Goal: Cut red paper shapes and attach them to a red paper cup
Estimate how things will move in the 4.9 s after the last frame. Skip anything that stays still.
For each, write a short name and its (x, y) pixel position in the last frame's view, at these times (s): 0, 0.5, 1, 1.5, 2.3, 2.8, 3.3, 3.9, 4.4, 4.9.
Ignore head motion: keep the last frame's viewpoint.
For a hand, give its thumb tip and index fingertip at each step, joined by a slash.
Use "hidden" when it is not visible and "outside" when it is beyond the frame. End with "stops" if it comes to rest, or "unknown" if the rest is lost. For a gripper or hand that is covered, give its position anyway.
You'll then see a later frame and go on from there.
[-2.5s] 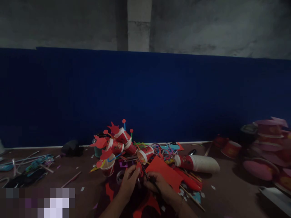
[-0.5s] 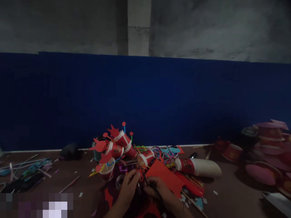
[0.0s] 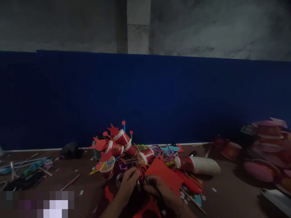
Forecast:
black-handled scissors: (146, 179) (147, 179) (160, 172) (157, 175) (153, 180) (152, 181) (153, 183) stops
rectangular red paper piece: hidden hidden (128, 192) (128, 192) (138, 167) (140, 170) stops
left hand: (141, 170)/(136, 179) (139, 169)/(133, 176) (128, 172)/(122, 175) (124, 182)/(118, 189) (138, 168)/(137, 167) (138, 173)/(136, 171) (140, 173)/(139, 174) (141, 173)/(141, 176) (140, 173)/(138, 173) (140, 173)/(139, 173)
right hand: (143, 187)/(145, 190) (144, 188)/(147, 188) (151, 166)/(154, 170) (147, 171)/(149, 174) (144, 181)/(144, 180) (143, 182)/(142, 181) (143, 184)/(141, 177) (142, 182)/(143, 179) (141, 184)/(140, 178) (142, 186)/(143, 180)

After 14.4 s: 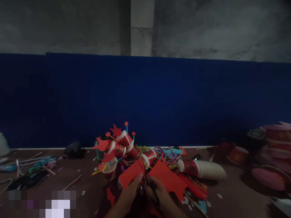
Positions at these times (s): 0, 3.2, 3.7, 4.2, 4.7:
rectangular red paper piece: (132, 174) (133, 169) stops
left hand: (141, 173)/(142, 182) (139, 171)/(135, 179) (139, 171)/(138, 176) unknown

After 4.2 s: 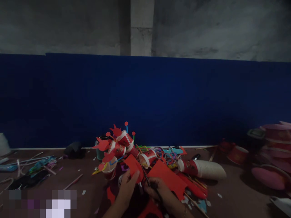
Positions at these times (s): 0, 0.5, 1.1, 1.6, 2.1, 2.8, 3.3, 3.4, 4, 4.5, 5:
right hand: (142, 187)/(146, 191) (143, 189)/(145, 191) (142, 189)/(146, 192) (141, 190)/(145, 193) (143, 192)/(143, 181) (145, 193)/(144, 176) (144, 186)/(144, 172) (143, 187)/(143, 173) (143, 188)/(142, 176) (143, 188)/(143, 177) (143, 189)/(141, 179)

